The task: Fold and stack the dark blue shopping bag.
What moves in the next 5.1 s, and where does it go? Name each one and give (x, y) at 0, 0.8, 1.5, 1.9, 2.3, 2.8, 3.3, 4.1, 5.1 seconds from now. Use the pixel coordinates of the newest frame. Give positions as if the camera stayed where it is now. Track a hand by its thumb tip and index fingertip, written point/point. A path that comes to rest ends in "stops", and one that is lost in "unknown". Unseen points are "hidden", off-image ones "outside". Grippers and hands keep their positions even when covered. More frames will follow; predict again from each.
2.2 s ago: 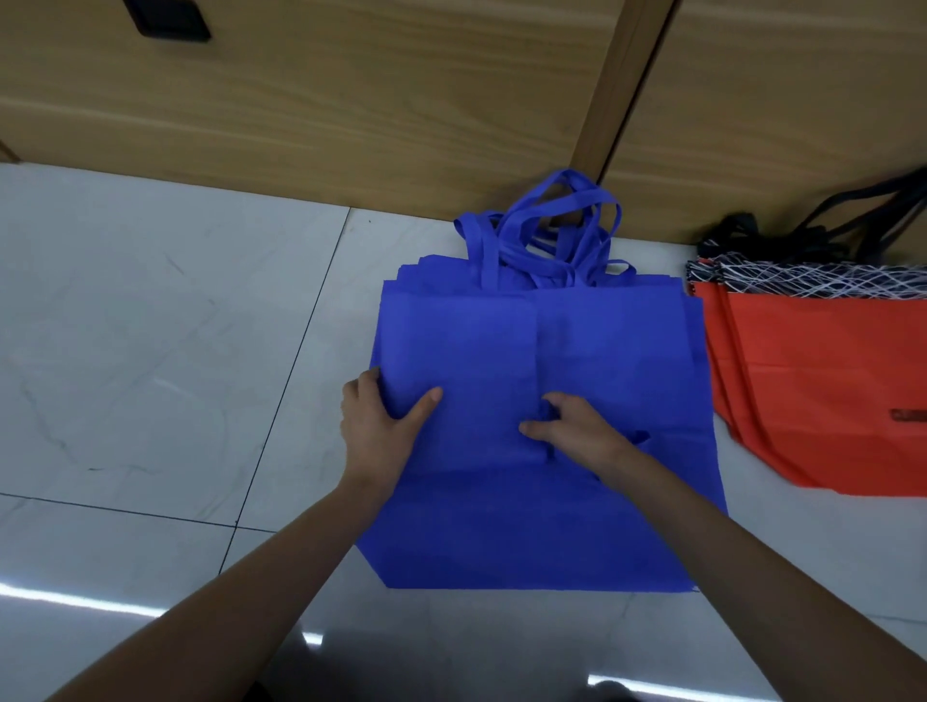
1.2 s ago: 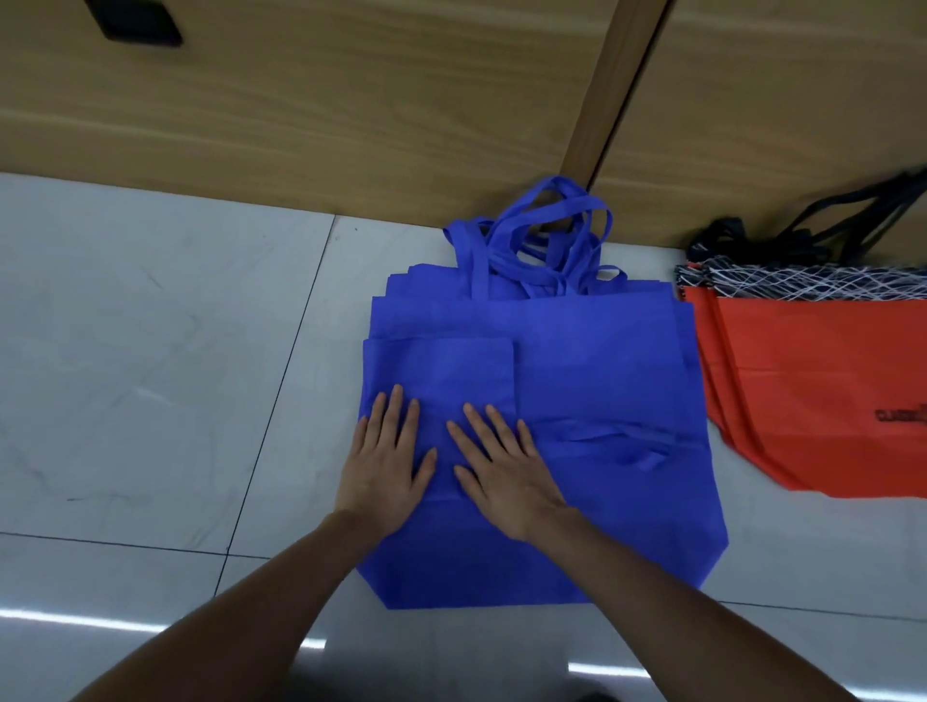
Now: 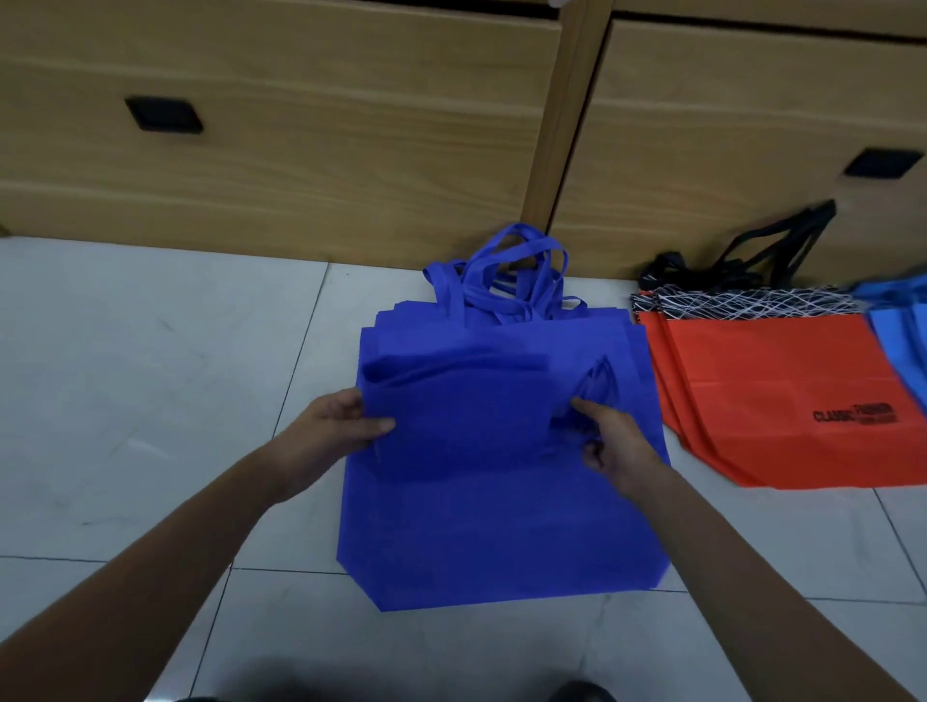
dark blue shopping bag: (458, 415) (451, 479) (454, 485) (461, 407) (434, 407) (433, 409) (433, 409) (313, 359) (264, 306)
left hand: (399, 422)/(407, 402) (367, 544)/(394, 483) (402, 518)/(432, 485) (411, 425)/(394, 466) (389, 448)/(384, 405) (429, 432)/(419, 394) (421, 409)/(406, 366) (269, 393)/(265, 374) (253, 366)/(282, 324)
right hand: (567, 404)/(572, 415) (446, 495)/(430, 477) (493, 556)/(480, 492) (501, 451)/(498, 457) (483, 420)/(502, 446) (440, 413)/(446, 380) (452, 448)/(454, 415) (396, 370)/(399, 378) (315, 325)/(335, 275)

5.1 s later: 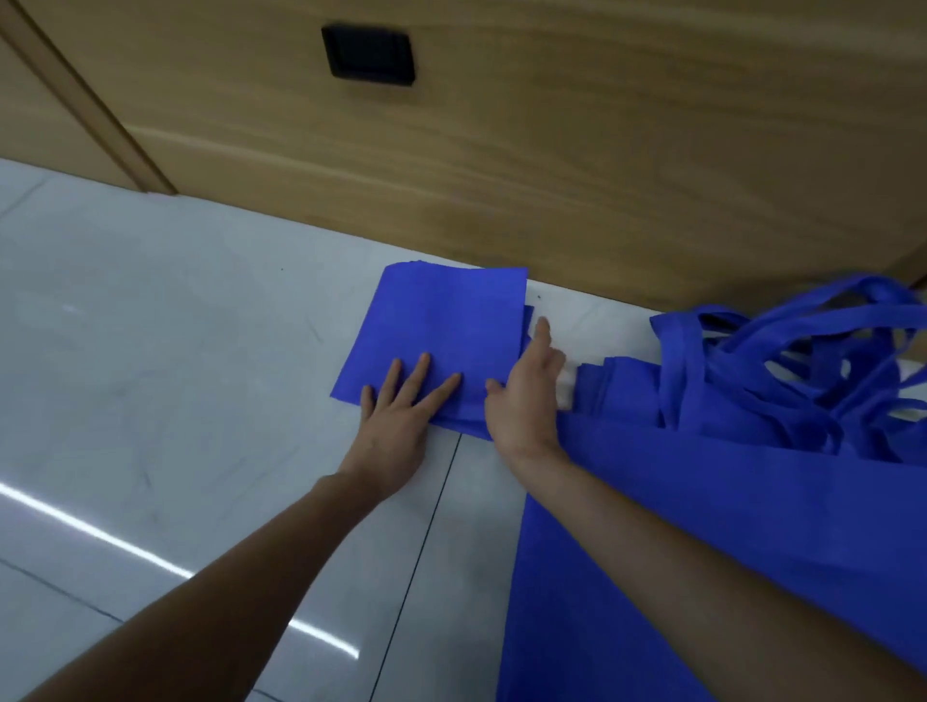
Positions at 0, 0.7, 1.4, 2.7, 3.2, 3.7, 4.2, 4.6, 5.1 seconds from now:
dark blue shopping bag: (439, 340) (463, 327) stops
dark blue shopping bag: (739, 564) (739, 564) (739, 564) (691, 511) (713, 564) (720, 574) (754, 597) (754, 597) (835, 658)
left hand: (408, 414)/(454, 363) (453, 356)/(427, 311) (545, 608)/(484, 576) (536, 553)/(527, 574) (542, 532)/(507, 543) (544, 531)/(511, 504) (677, 570)/(656, 492) (595, 547)/(541, 486) (592, 574)/(591, 555)
right hand: (498, 376)/(539, 309) (480, 353)/(508, 303) outside/(740, 686) outside outside outside (728, 667)/(718, 579) (743, 673)/(728, 588) outside/(699, 631)

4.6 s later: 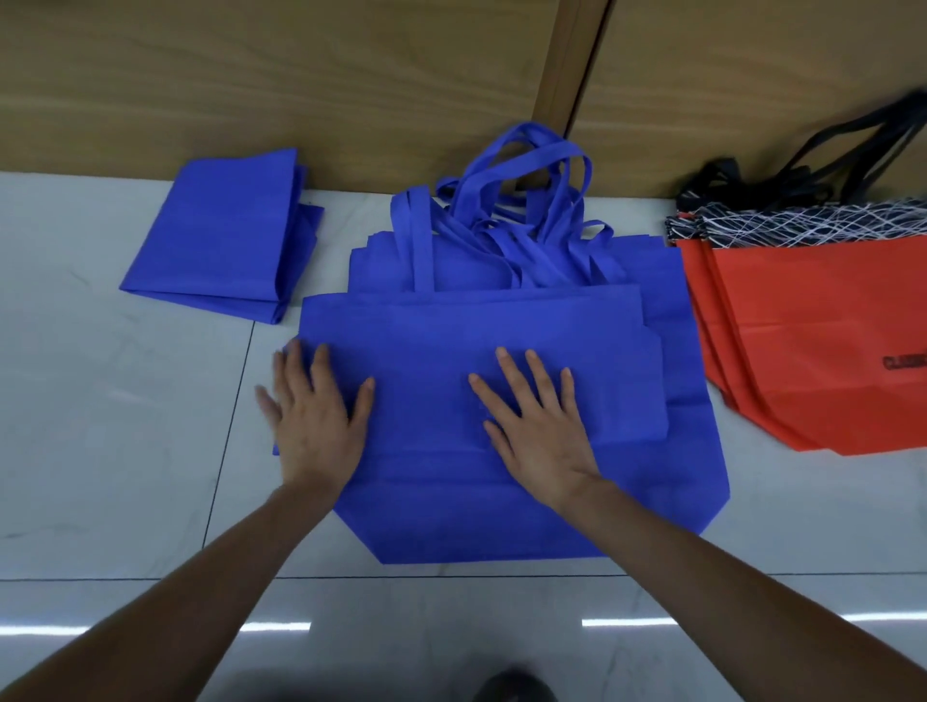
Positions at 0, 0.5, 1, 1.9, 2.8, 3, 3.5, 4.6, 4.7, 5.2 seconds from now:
dark blue shopping bag: (475, 372) (489, 379) (471, 445) (471, 458) (474, 423) (467, 434) (467, 434) (471, 449) (465, 441) (443, 417)
left hand: (368, 380)/(321, 350) (327, 379)/(336, 372) (291, 439)/(306, 406) (320, 414)/(316, 417) (390, 395)/(385, 348) (452, 419)/(432, 375) (445, 414)/(418, 367) (440, 440)/(405, 425) (431, 432)/(413, 435) (410, 423)/(372, 410)
right hand: (492, 435)/(478, 385) (412, 479)/(436, 407) (446, 435)/(457, 433) (491, 273)/(507, 249) (494, 512)/(476, 468) (488, 470)/(477, 421) (500, 428)/(514, 386) (522, 559)/(483, 474) (518, 559)/(479, 466) (493, 487)/(445, 412)

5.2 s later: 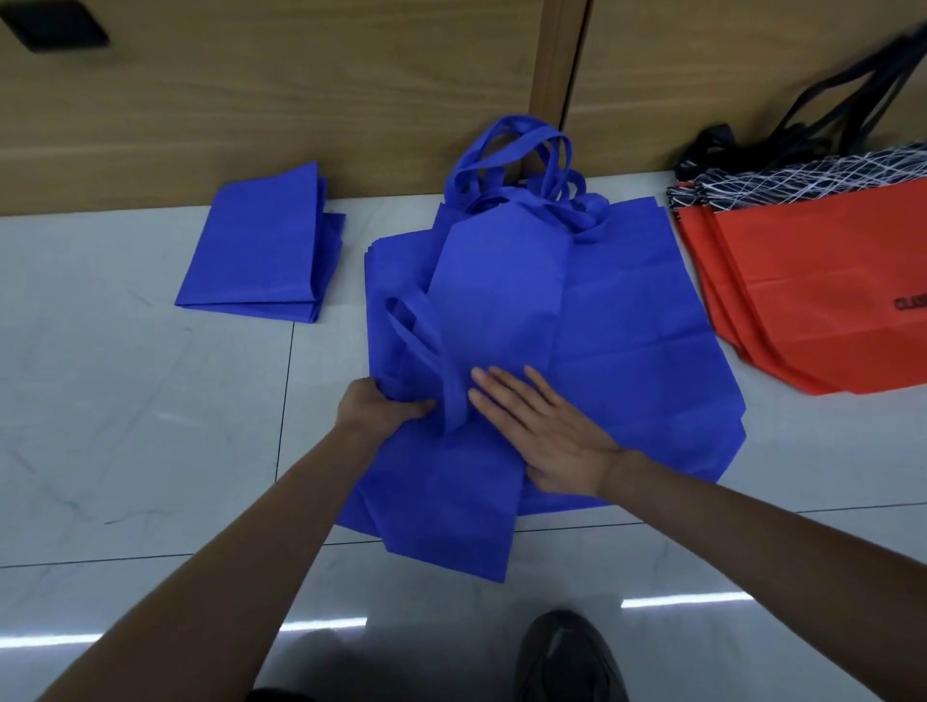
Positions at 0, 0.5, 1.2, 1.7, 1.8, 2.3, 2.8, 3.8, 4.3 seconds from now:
dark blue shopping bag: (471, 391) (473, 394) (526, 328) (526, 321) (521, 333) (498, 374) (494, 370) (294, 256) (266, 245)
left hand: (442, 397)/(406, 391) (430, 403)/(384, 376) (455, 363)/(448, 381) (471, 334)/(425, 314) (474, 346)/(437, 331) (486, 376)/(459, 349) (541, 420)/(478, 375) (232, 268)/(213, 251) (206, 277)/(176, 260)
right hand: (523, 452)/(473, 384) (537, 443)/(491, 408) (565, 385)/(601, 403) (577, 355)/(589, 358) (573, 361)/(608, 335) (503, 363)/(506, 333) (517, 347)/(510, 312) (359, 256)/(355, 223) (309, 255)/(310, 222)

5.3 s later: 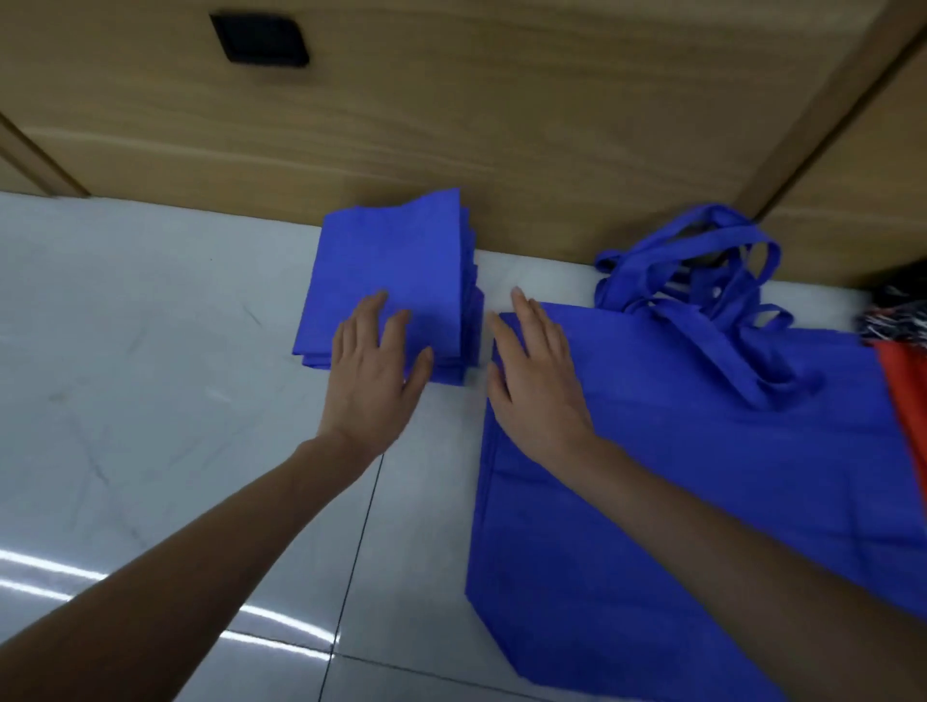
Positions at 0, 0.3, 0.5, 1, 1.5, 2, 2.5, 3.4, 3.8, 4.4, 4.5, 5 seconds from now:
dark blue shopping bag: (695, 499) (695, 499) (695, 499) (645, 454) (644, 452) (626, 452) (701, 408) (745, 582) (745, 582) (745, 582) (745, 582) (715, 614)
left hand: (427, 350)/(404, 316) (500, 486)/(482, 459) (527, 561)/(482, 511) (504, 616)/(541, 547) (498, 523)/(496, 538) (471, 488)/(477, 492) (507, 433)/(481, 442) (657, 512)/(598, 428) (620, 506)/(598, 440) (644, 517)/(593, 425) (646, 531)/(598, 442) (628, 572)/(591, 508)
right hand: (496, 361)/(494, 313) (612, 523)/(605, 472) (598, 699)/(598, 555) (642, 653)/(637, 638) (766, 684)/(739, 638) (882, 603)/outside outside (772, 517)/(793, 461) (709, 530)/(721, 484) (804, 482)/(819, 465) (821, 469)/(859, 477) (724, 505)/(773, 475)

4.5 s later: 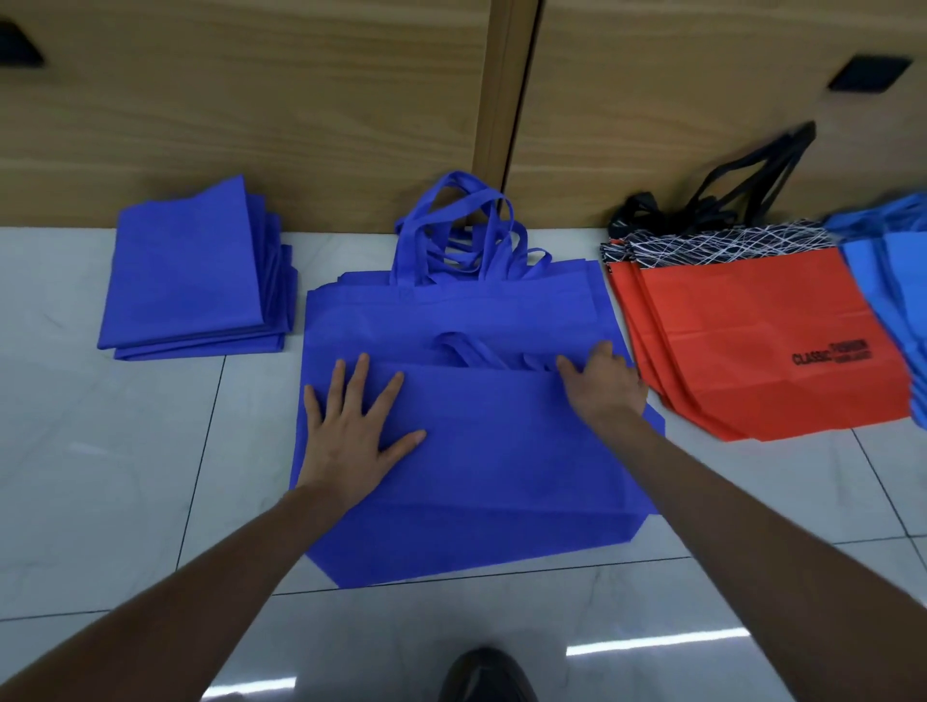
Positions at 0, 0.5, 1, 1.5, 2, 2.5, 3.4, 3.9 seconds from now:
dark blue shopping bag: (475, 437) (463, 467) (462, 453) (464, 442) (463, 435) (449, 438) (440, 434) (447, 441)
left hand: (424, 427)/(398, 373) (430, 468)/(411, 432) (436, 464)/(411, 439) (444, 466)/(416, 402) (456, 464)/(434, 426) (423, 380)/(396, 360) (391, 405)/(396, 421) (354, 453)/(424, 424)
right hand: (562, 358)/(594, 361) (506, 403)/(547, 375) (529, 328)/(524, 325) (513, 454)/(524, 441) (496, 458)/(478, 419) (480, 424)/(470, 378) (530, 457)/(461, 412) (524, 458)/(473, 407)

